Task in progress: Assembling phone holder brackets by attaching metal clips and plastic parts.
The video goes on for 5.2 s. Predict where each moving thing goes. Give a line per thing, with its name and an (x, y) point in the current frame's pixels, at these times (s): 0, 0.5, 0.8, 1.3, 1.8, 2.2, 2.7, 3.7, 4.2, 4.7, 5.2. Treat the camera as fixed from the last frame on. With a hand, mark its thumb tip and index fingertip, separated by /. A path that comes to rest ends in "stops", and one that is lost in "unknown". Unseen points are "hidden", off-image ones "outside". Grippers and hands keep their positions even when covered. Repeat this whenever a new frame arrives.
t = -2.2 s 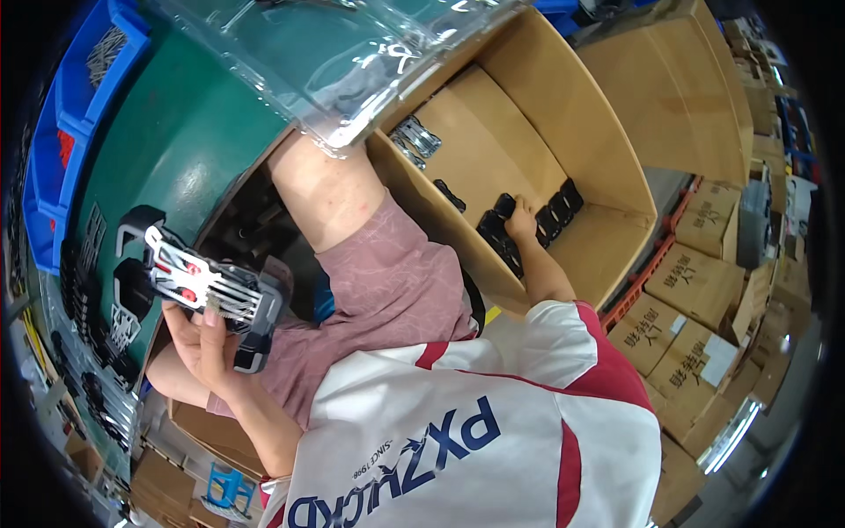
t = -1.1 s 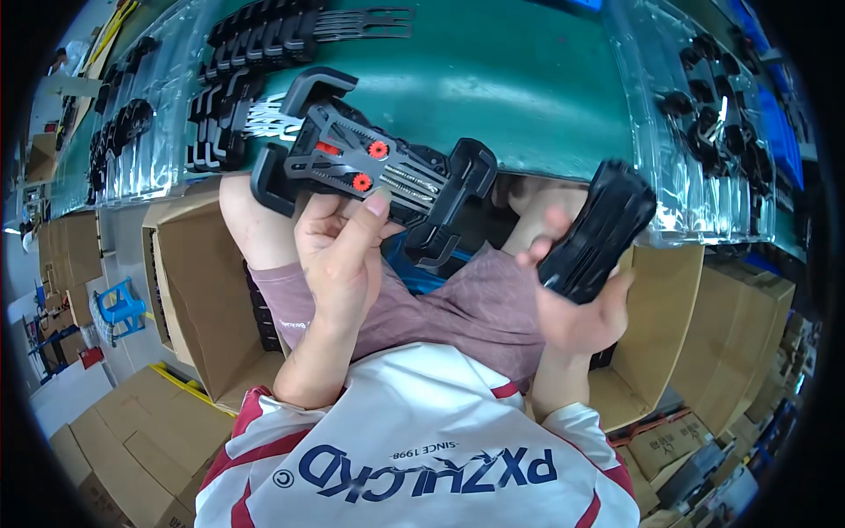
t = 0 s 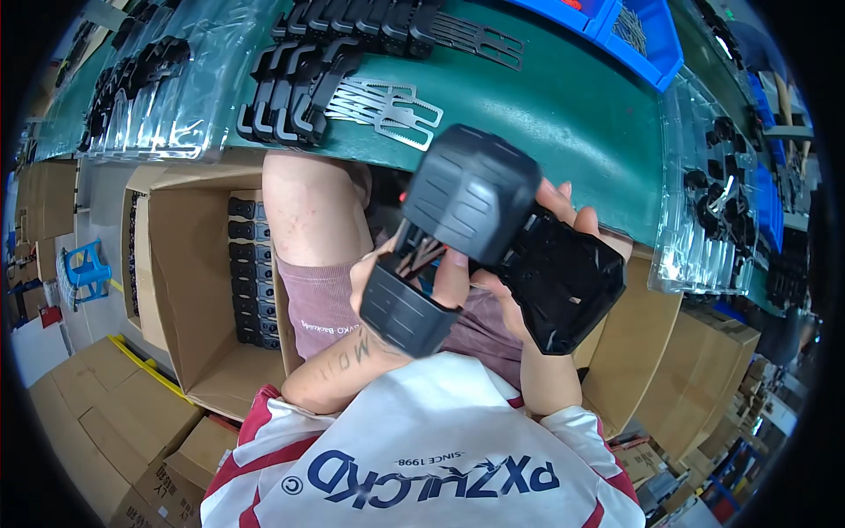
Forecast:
black phone holder assembly with red gears: (446, 240) (504, 276) (506, 280) (441, 227) (435, 236) (491, 265) (503, 272) (299, 231) (305, 208) (760, 103) (684, 10)
black plastic cover plate: (554, 280) (508, 312) (498, 299) (449, 250) (443, 242) (498, 261) (513, 260) hidden hidden (760, 110) hidden
left hand: (442, 261)/(441, 229) (471, 287)/(465, 225) (480, 301)/(473, 228) (426, 253)/(418, 192) (431, 254)/(437, 206) (480, 270)/(480, 220) (493, 267)/(479, 213) (391, 255)/(293, 112) (362, 222)/(255, 90) (443, 357)/(449, 224) (221, 274)/(226, 246)
right hand: (474, 275)/(581, 199) (471, 268)/(523, 197) (474, 266)/(494, 198) (483, 275)/(502, 264) (471, 278)/(498, 278) (475, 266)/(514, 228) (486, 274)/(530, 233) (378, 330)/(438, 156) (387, 364)/(485, 180) (774, 189)/(744, 109) (689, 6)/(719, 5)

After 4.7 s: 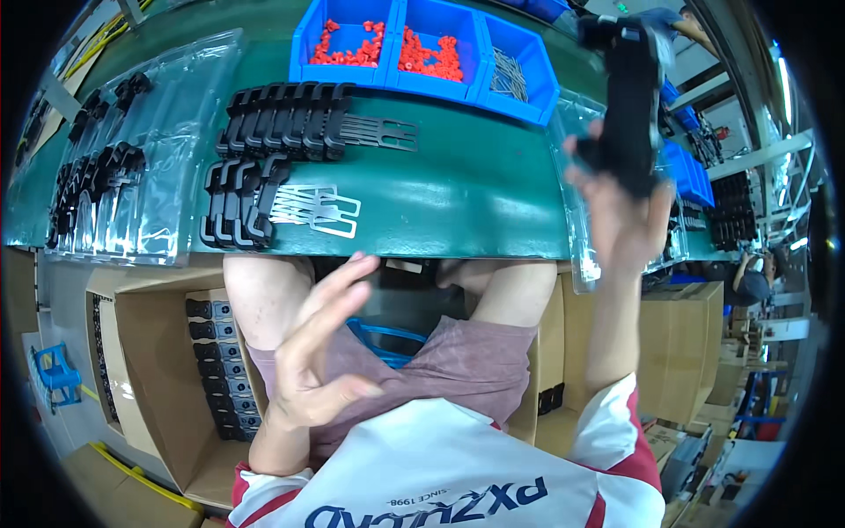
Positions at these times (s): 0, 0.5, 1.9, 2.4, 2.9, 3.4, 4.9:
black phone holder assembly with red gears: (629, 106) (566, 41) hidden hidden hidden hidden hidden
black plastic base plate: hidden hidden (283, 352) (204, 343) (354, 320) (430, 307) (419, 312)
small red plastic button: hidden hidden hidden (371, 218) (360, 303) (431, 285) (426, 286)
black corner clamp with metal arm: hidden hidden hidden hidden hidden (599, 191) (454, 283)
left hand: (403, 389)/(382, 288) (197, 365)/(198, 339) (276, 351)/(272, 345) (197, 344)/(191, 323) (351, 350)/(337, 286) (430, 314)/(424, 268) (388, 304)/(414, 281)
right hand: (655, 172)/(617, 117) (570, 34)/(598, 21) (411, 16)/(419, 7) (368, 224)/(368, 187) (369, 311)/(375, 273) (606, 209)/(607, 184) (473, 285)/(464, 235)

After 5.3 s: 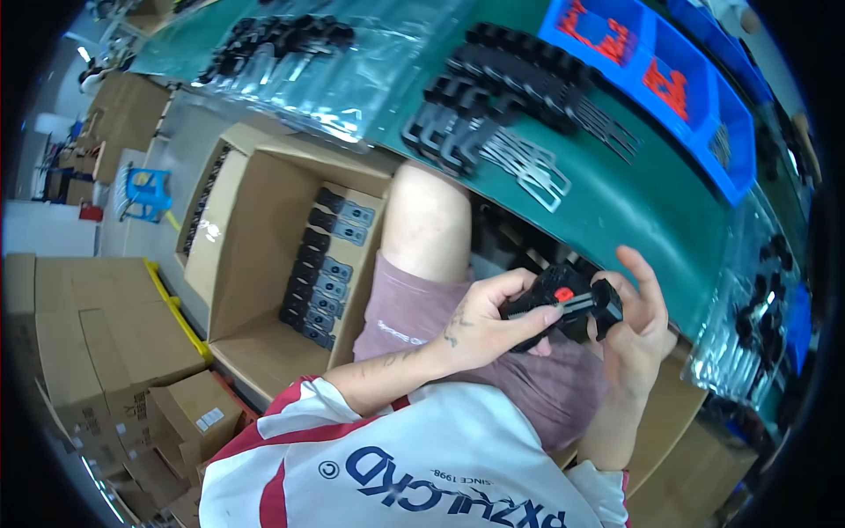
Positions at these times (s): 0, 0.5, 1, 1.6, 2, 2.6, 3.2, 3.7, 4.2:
black plastic base plate: (548, 306) (298, 36) (320, 32) (482, 192) (564, 301) (564, 331) (557, 329) (493, 306) (446, 274)
small red plastic button: (564, 294) (295, 9) (328, 12) (507, 189) (583, 286) (586, 322) (582, 317) (515, 290) (452, 240)
black corner clamp with metal arm: (594, 305) outside (349, 7) (582, 217) (619, 305) (610, 340) (606, 339) (548, 306) (483, 224)
black corner clamp with metal arm: hidden hidden hidden hidden (675, 264) (598, 296) (589, 292) (508, 263) (429, 214)
left hand: (542, 313)/(544, 290) (304, 25)/(302, 26) (320, 20)/(320, 24) (497, 219)/(485, 151) (568, 318)/(571, 297) (555, 343)/(565, 329) (557, 339)/(559, 324) (503, 306)/(502, 302) (443, 253)/(447, 258)
right hand: (608, 324)/(620, 239) (614, 302)/(620, 236) (612, 299)/(617, 246) (596, 294)/(616, 242) (684, 297)/(705, 262) (622, 301)/(617, 268) (609, 299)/(608, 263) (531, 266)/(519, 238) (480, 160)/(484, 136)

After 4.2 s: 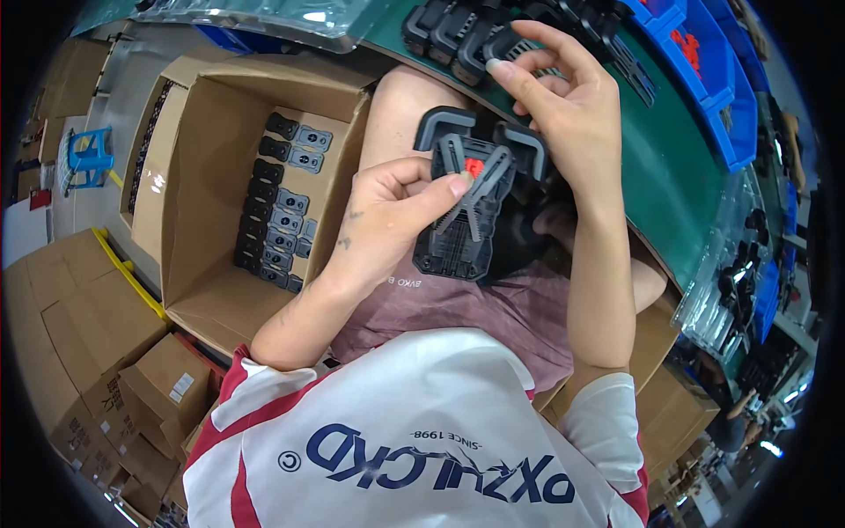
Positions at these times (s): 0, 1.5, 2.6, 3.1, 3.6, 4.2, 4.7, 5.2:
black plastic base plate: (463, 209) (541, 199) (616, 225) (616, 228) (623, 246) (623, 232) (555, 196) (570, 181)
small red plastic button: (473, 168) (550, 156) (638, 180) (633, 186) (643, 211) (636, 190) (565, 147) (582, 135)
black corner clamp with metal arm: (511, 152) (585, 141) (674, 173) (672, 180) (681, 211) (677, 189) (617, 137) (634, 119)
black corner clamp with metal arm: (445, 133) (522, 120) (628, 131) (616, 137) (634, 164) (610, 139) (524, 92) (550, 81)
black bottom clamp with slotted metal plate: (499, 50) (650, 190) (574, 235) (578, 247) (584, 264) (577, 262) (522, 237) (546, 229)
left hand: (461, 183)/(464, 190) (535, 174)/(529, 180) (608, 178)/(615, 184) (592, 270)/(609, 207) (585, 283)/(613, 210) (588, 254)/(559, 75) (525, 220)/(466, 55) (530, 216)/(483, 56)
right hand: (519, 77)/(522, 50) (637, 236)/(662, 217) (594, 311)/(599, 311) (594, 323)/(610, 316) (616, 272)/(649, 204) (610, 256)/(634, 186) (683, 35)/(682, 30) (728, 66)/(719, 61)

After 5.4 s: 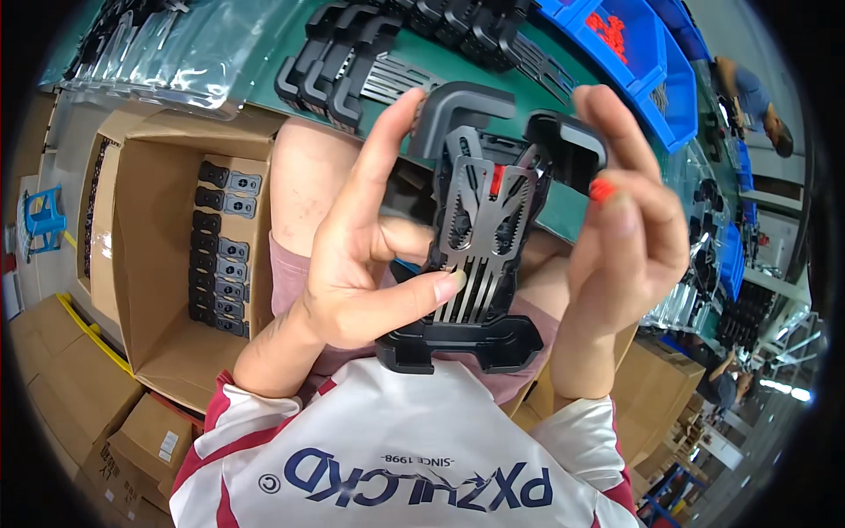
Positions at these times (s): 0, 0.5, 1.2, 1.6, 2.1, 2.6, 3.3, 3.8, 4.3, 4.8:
black plastic base plate: (482, 238) (510, 271) (520, 288) (516, 291) (517, 290) (522, 289) (526, 296) (515, 283) (483, 269) (469, 259)
small red plastic button: (496, 181) (530, 217) (544, 236) (542, 235) (540, 236) (545, 239) (552, 246) (531, 234) (497, 217) (482, 208)
black corner clamp with metal arm: (558, 149) (568, 191) (587, 220) (585, 215) (586, 217) (606, 221) (613, 230) (592, 214) (563, 194) (544, 184)
black corner clamp with metal arm: (458, 119) (507, 156) (529, 177) (528, 180) (528, 181) (532, 184) (544, 206) (499, 188) (453, 166) (439, 162)
black bottom clamp with slotted metal plate: (473, 275) (494, 309) (503, 327) (501, 327) (502, 326) (509, 325) (516, 328) (504, 313) (474, 305) (460, 294)
small red gear: (601, 191) (497, 271) (505, 291) (502, 293) (501, 294) (507, 292) (513, 294) (487, 281) (460, 268) (447, 259)
left hand: (447, 272)/(377, 104) (464, 311)/(418, 133) (471, 324)/(436, 152) (470, 317)/(425, 148) (463, 320)/(425, 154) (470, 323)/(451, 164) (475, 321)/(465, 173) (466, 314)/(446, 155) (443, 305)/(396, 134) (429, 300)/(383, 142)
right hand: (612, 191)/(595, 176) (512, 273)/(509, 266) (515, 297)/(518, 295) (509, 292)/(518, 285) (511, 295)/(523, 279) (505, 318)/(510, 263) (493, 310)/(494, 274) (495, 310)/(497, 263) (610, 28)/(613, 17) (589, 21)/(595, 21)

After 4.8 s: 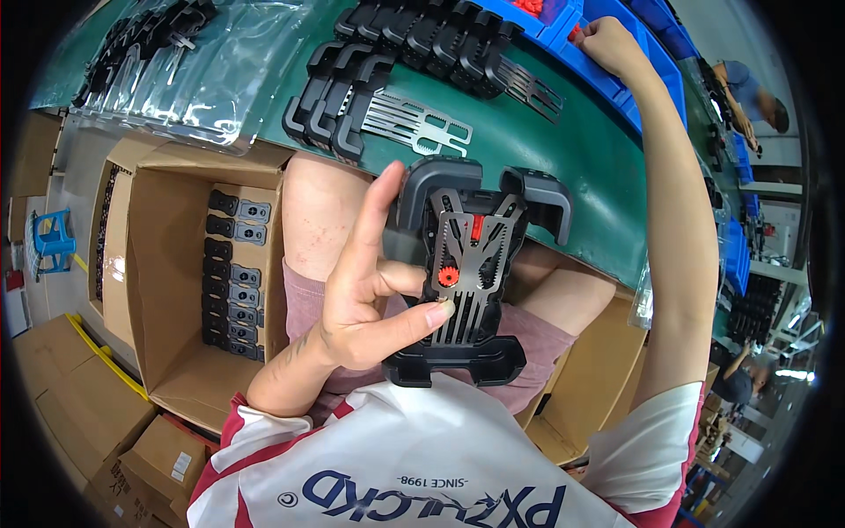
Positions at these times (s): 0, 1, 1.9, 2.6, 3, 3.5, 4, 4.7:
black plastic base plate: (467, 275) (489, 274) (504, 298) (496, 298) (501, 299) (510, 294) (463, 287) (445, 288)
small red plastic button: (477, 227) (499, 224) (514, 250) (504, 250) (510, 251) (515, 247) (459, 236) (443, 238)
black corner clamp with metal arm: (532, 201) (550, 196) (564, 226) (556, 223) (562, 225) (561, 223) (498, 205) (482, 206)
black corner clamp with metal arm: (436, 187) (463, 170) (481, 204) (470, 203) (476, 209) (478, 211) (412, 198) (397, 200)
black bottom clamp with slotted metal plate: (461, 308) (484, 308) (499, 328) (493, 328) (498, 327) (510, 322) (469, 316) (452, 319)
small red gear: (448, 276) (472, 273) (486, 298) (478, 298) (483, 300) (493, 294) (445, 285) (428, 286)
small red gear: (577, 34) (558, 287) (521, 299) (512, 298) (519, 299) (524, 293) (480, 285) (462, 285)
left hand: (433, 314)/(384, 173) (459, 322)/(411, 176) (474, 334)/(455, 199) (468, 331)/(440, 203) (467, 333)/(437, 207) (463, 323)/(424, 177) (444, 309)/(369, 172) (425, 315)/(355, 185)
right hand: (574, 33)/(581, 33) (540, 294)/(555, 255) (514, 307)/(530, 290) (517, 308)/(534, 301) (519, 299)/(531, 301) (530, 292)/(537, 299) (638, 74)/(641, 70) (665, 77)/(660, 83)

